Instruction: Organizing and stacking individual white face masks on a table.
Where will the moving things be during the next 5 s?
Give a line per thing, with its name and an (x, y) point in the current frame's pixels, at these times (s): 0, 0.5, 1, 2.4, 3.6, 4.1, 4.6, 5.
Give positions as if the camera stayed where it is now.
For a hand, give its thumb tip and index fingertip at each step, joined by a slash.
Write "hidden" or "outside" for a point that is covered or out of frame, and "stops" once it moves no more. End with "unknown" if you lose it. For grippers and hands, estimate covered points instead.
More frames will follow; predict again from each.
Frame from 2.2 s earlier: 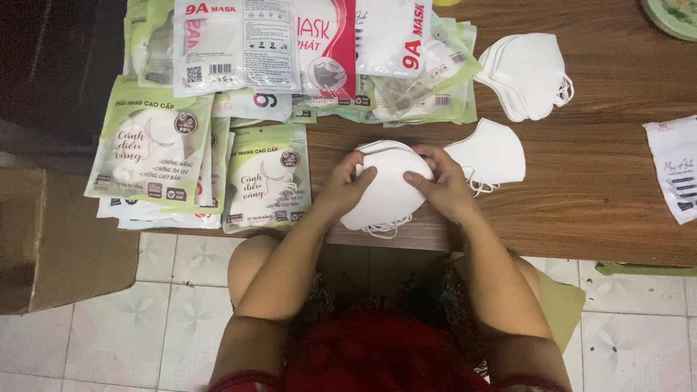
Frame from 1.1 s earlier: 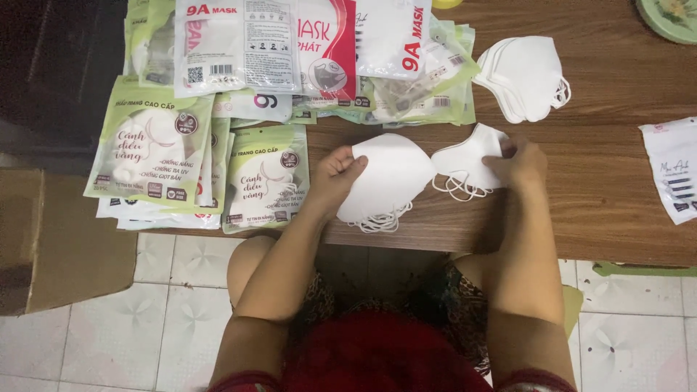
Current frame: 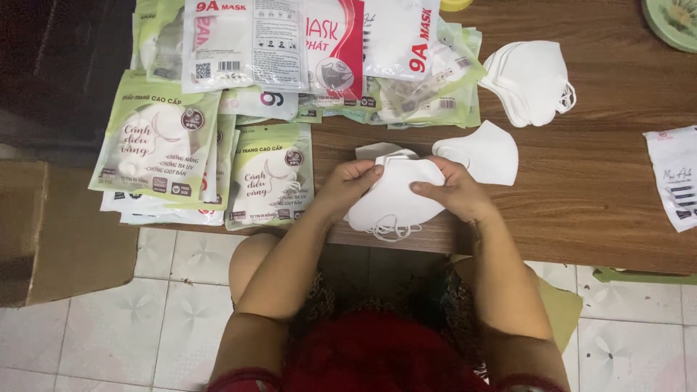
fanned stack of white face masks: (527, 81) (527, 81) (527, 81) (527, 81) (527, 81) (527, 81) (529, 73) (517, 139)
white face mask: (396, 193) (392, 194) (434, 172) (392, 180) hidden hidden hidden hidden
white face mask: (481, 152) (481, 152) (481, 152) (478, 154) (394, 189) (391, 183) (384, 190) (378, 190)
left hand: (381, 170)/(389, 173) (381, 168)/(389, 171) (368, 156)/(377, 157) (371, 160)/(377, 159) (381, 169)/(386, 164) (368, 164)/(370, 146) (371, 175)/(378, 163) (372, 182)/(382, 171)
right hand: (410, 186)/(410, 167) (401, 187)/(402, 170) (455, 155)/(450, 154) (495, 158)/(519, 142) (409, 181)/(416, 156) (458, 137)/(468, 123) (503, 111)/(523, 87) (505, 139)/(516, 134)

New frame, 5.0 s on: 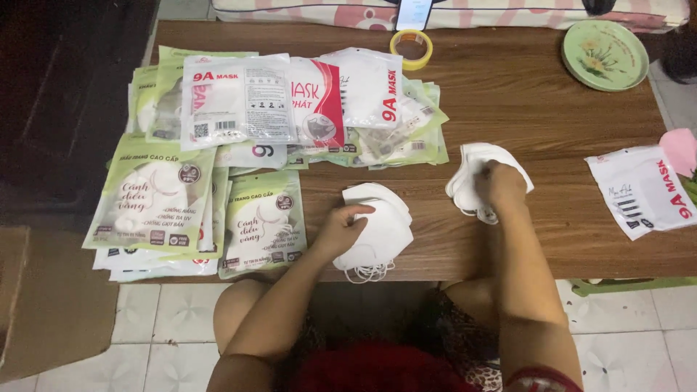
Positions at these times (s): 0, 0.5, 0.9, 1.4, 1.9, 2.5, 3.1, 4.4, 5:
stack of white face masks: (374, 228) (376, 237) (386, 234) (387, 229) (392, 211) (388, 190) (369, 199) (369, 195) (371, 215)
fanned stack of white face masks: (487, 176) (473, 201) (473, 193) stops
white face mask: hidden (474, 202) (472, 203) (460, 221) (387, 235) (374, 214) (368, 215) hidden hidden
white face mask: hidden hidden hidden hidden (482, 198) (453, 207) (457, 196) (387, 228) (363, 195)
left hand: (365, 222)/(373, 212) (362, 219)/(371, 207) (362, 218)/(370, 207) (366, 211)/(371, 200) (382, 211)/(383, 209) (356, 194)/(357, 198) (350, 194)/(351, 194) (376, 214)/(380, 209) (331, 181)/(337, 181)
right hand: (477, 177)/(485, 172) (466, 195)/(503, 171) (471, 197)/(498, 175) (472, 200)/(475, 190) (394, 207)/(398, 201) (458, 204)/(471, 179) (474, 196)/(474, 186) (392, 212)/(395, 210) (397, 204)/(395, 198)

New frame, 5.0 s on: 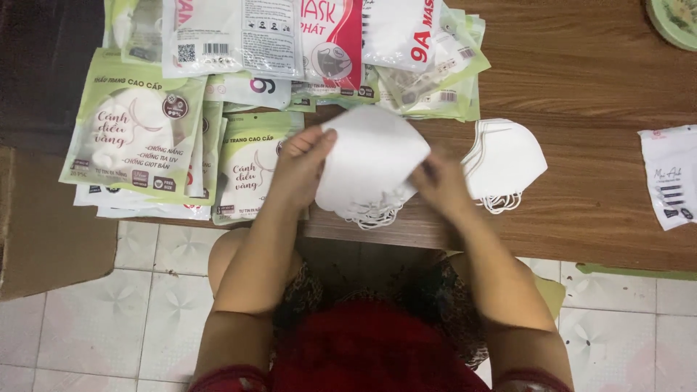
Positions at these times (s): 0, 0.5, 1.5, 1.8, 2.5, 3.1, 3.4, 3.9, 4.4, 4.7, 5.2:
stack of white face masks: (376, 196) (409, 183) (486, 180) stops
white face mask: (370, 156) (352, 143) (382, 185) (383, 182) hidden hidden hidden hidden hidden hidden hidden
small stack of white face masks: (370, 159) (346, 148) (376, 189) (374, 187) (351, 181) (352, 181) (350, 180) (367, 184) (349, 202) (337, 199) (346, 208)
white face mask: hidden hidden (473, 169) (476, 170) (396, 197) (386, 198) (385, 195) (396, 191) (387, 189) (333, 134) (334, 142)
left hand: (333, 132)/(341, 132) (313, 122)/(319, 129) (370, 161)/(371, 165) (372, 158)/(372, 164) (379, 173)/(385, 176) (381, 171)/(386, 174) (379, 170)/(384, 175) (375, 170)/(381, 171) (378, 178)/(380, 142) (297, 127)/(301, 111) (304, 133)/(308, 119)
right hand: (409, 165)/(408, 157) (384, 196)/(385, 190) (479, 158)/(496, 137) (496, 148)/(504, 143) (412, 173)/(414, 164) (405, 166)/(410, 162) (406, 163)/(412, 157) (415, 168)/(422, 163) (399, 159)/(406, 149) (381, 166)/(396, 144) (400, 187)/(412, 168)

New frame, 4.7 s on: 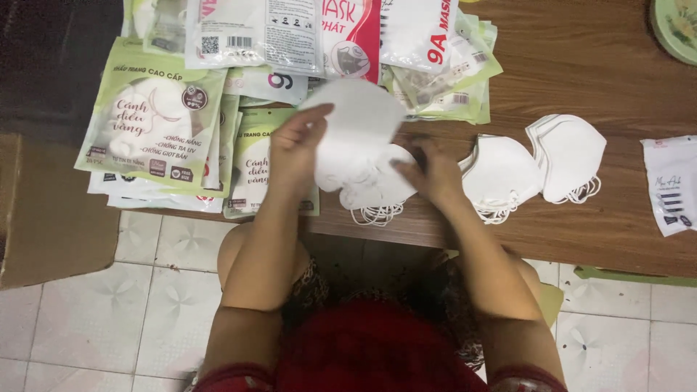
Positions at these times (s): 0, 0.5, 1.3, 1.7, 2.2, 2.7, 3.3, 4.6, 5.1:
small stack of white face masks: (381, 183) (398, 190) (556, 177) (556, 177) (556, 177) (556, 177) hidden hidden hidden
white face mask: (354, 128) (355, 136) (385, 162) (382, 169) (390, 176) (399, 177) hidden hidden hidden
white face mask: hidden hidden (487, 168) (418, 186) (400, 184) (406, 187) (471, 197) (423, 177) (401, 165)
white face mask: hidden hidden hidden hidden hidden hidden (573, 223) (510, 186) (483, 161)
left hand: (319, 120)/(325, 104) (326, 126)/(330, 112) (373, 153)/(378, 146) (392, 165)/(395, 158) (383, 158)/(391, 161) (394, 164)/(397, 168) (483, 172)/(474, 176) (416, 156)/(414, 152) (388, 144)/(391, 147)
right hand: (396, 163)/(410, 142) (414, 183)/(426, 166) (518, 147)/(523, 139) (442, 161)/(450, 146) (431, 155)/(437, 151) (430, 162)/(435, 155) (454, 182)/(459, 169) (523, 174)/(554, 155) (496, 163)/(519, 135)

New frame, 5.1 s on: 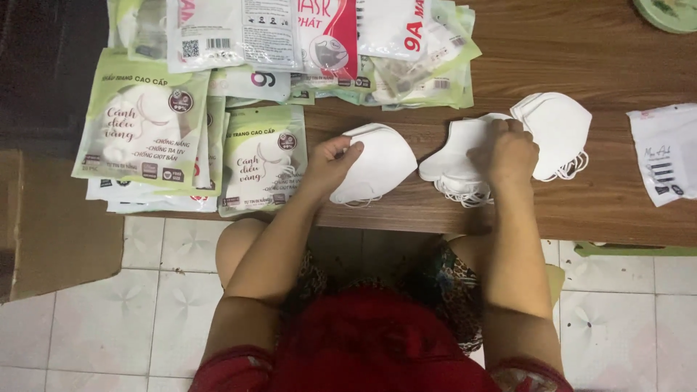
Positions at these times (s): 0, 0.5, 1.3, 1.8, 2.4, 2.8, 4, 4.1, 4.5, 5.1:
white face mask: (461, 154) (458, 160) (399, 180) (385, 181) (391, 185) (386, 184) (376, 177) (377, 177) (372, 173) hidden
white face mask: hidden hidden (488, 152) (488, 152) (488, 152) (488, 152) (462, 159) (463, 159) (460, 154) (393, 180)
left hand: (361, 144)/(365, 148) (360, 153)/(365, 157) (364, 152)/(368, 156) (367, 156)/(372, 160) (358, 150)/(367, 154) (372, 169)/(375, 166) (361, 169)/(370, 158) (361, 169)/(369, 158) (366, 156)/(365, 151) (368, 156)/(376, 164)
right hand: (476, 155)/(496, 126) (487, 151)/(496, 140) (424, 156)/(429, 146) (404, 162)/(409, 148) (415, 159)/(419, 155) (406, 161)/(411, 152) (485, 162)/(501, 145) (483, 160)/(499, 145) (479, 149)/(490, 142) (406, 168)/(412, 164)

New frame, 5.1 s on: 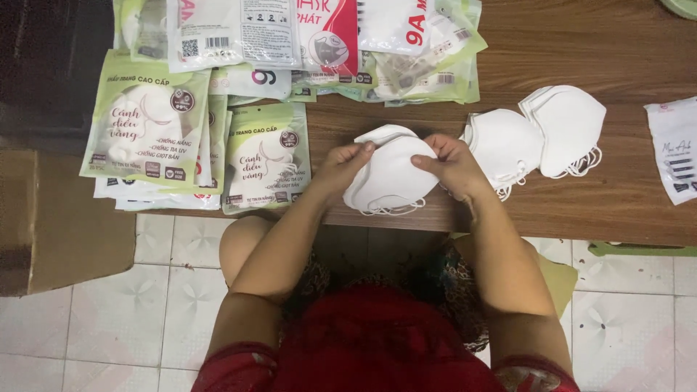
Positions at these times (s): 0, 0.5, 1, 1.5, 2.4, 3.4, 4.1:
white face mask: (503, 144) (503, 144) (503, 144) (503, 144) (491, 150) (393, 169) (391, 165)
left hand: (371, 146)/(379, 155) (363, 142)/(376, 147) (359, 138)/(368, 145) (372, 150)/(373, 155) (369, 146)/(370, 153) (376, 150)/(384, 152) (370, 146)/(377, 148)
right hand: (411, 159)/(417, 155) (409, 151)/(415, 130) (451, 134)/(449, 130) (431, 139)/(431, 138) (508, 142)/(530, 115) (419, 141)/(425, 138) (423, 136)/(424, 129)

